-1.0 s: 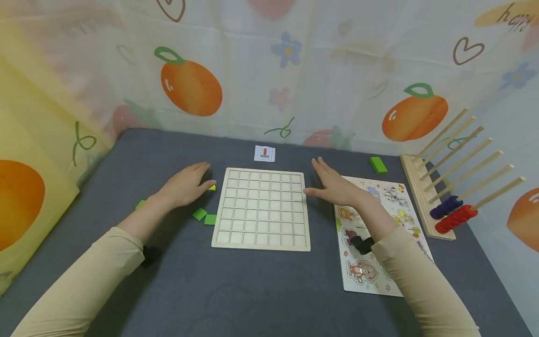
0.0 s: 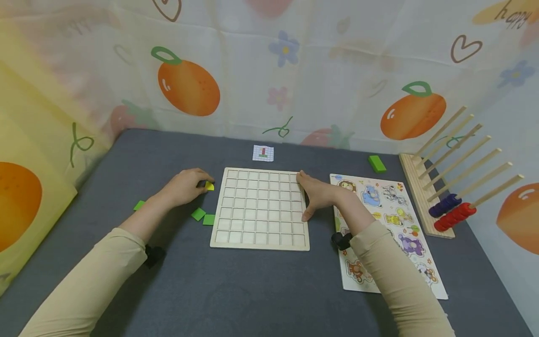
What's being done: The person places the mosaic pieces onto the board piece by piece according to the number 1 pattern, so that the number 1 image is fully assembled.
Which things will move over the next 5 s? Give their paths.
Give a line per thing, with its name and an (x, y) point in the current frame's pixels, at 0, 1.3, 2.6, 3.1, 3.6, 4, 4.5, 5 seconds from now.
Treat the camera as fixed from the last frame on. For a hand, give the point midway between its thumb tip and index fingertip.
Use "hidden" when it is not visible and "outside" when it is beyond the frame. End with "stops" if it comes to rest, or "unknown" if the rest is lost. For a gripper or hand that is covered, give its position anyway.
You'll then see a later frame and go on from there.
yellow quarter-circle mosaic piece: (209, 186) (210, 186) (209, 187) (207, 187) (219, 189) (228, 184) (235, 180) (245, 181)
left hand: (208, 186) (207, 187) (206, 187) (203, 187) (214, 186) (226, 183) (232, 179) (241, 179)

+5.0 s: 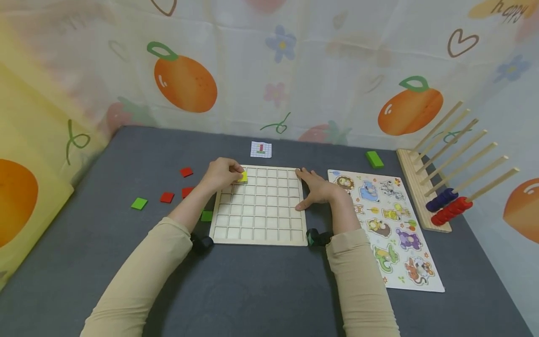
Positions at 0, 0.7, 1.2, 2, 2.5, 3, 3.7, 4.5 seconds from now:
left hand: (238, 175) (245, 177) (246, 179) (245, 181) (241, 169) (217, 161) (183, 166) (178, 172)

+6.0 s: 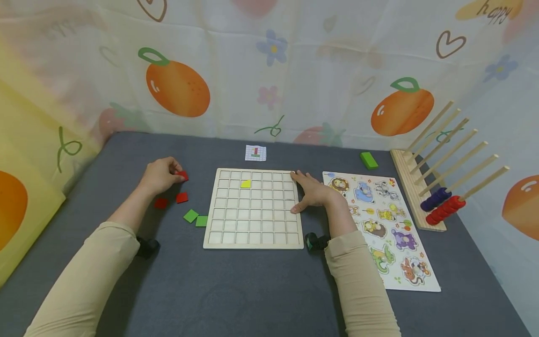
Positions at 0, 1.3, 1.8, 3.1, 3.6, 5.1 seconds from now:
red square mosaic piece: (183, 176) (234, 172) (251, 171) (257, 183) stops
left hand: (179, 175) (230, 168) (245, 170) (252, 181) (252, 181) (213, 169)

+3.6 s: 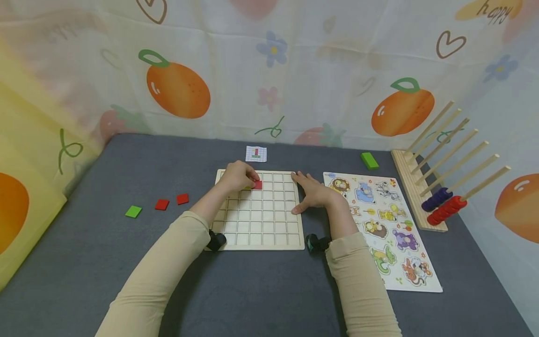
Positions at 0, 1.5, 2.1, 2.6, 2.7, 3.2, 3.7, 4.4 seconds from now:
left hand: (252, 182) (213, 170) (187, 181) (182, 188) (183, 190) (181, 196) stops

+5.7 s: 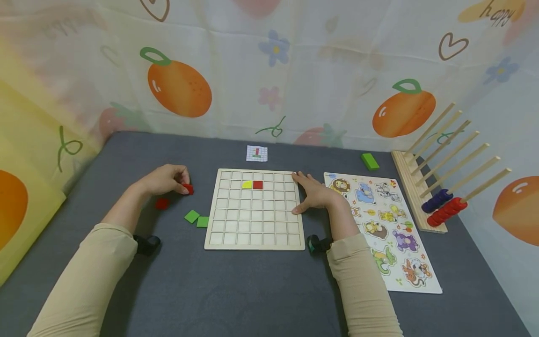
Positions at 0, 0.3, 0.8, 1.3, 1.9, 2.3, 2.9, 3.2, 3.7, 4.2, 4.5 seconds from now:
red square mosaic piece: (188, 189) (200, 189) (225, 191) (246, 192) (254, 192) stops
left hand: (185, 189) (196, 188) (221, 191) (241, 190) (250, 189) (251, 190) (252, 192) (252, 192) (251, 191) (234, 177) (218, 173)

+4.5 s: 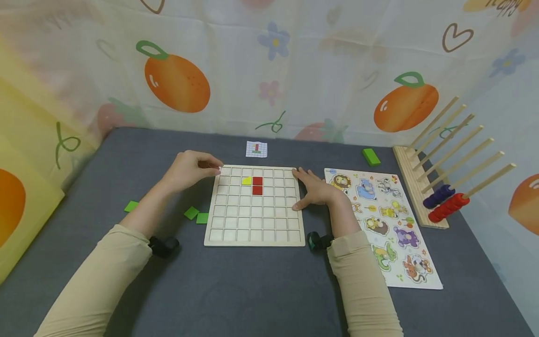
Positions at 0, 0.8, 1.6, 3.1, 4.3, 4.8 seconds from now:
red square mosaic piece: (160, 200) (160, 200) (160, 200) (163, 197) (181, 193) (196, 192)
left hand: (217, 169) (174, 168) (162, 194) (162, 198) (181, 192) (194, 191)

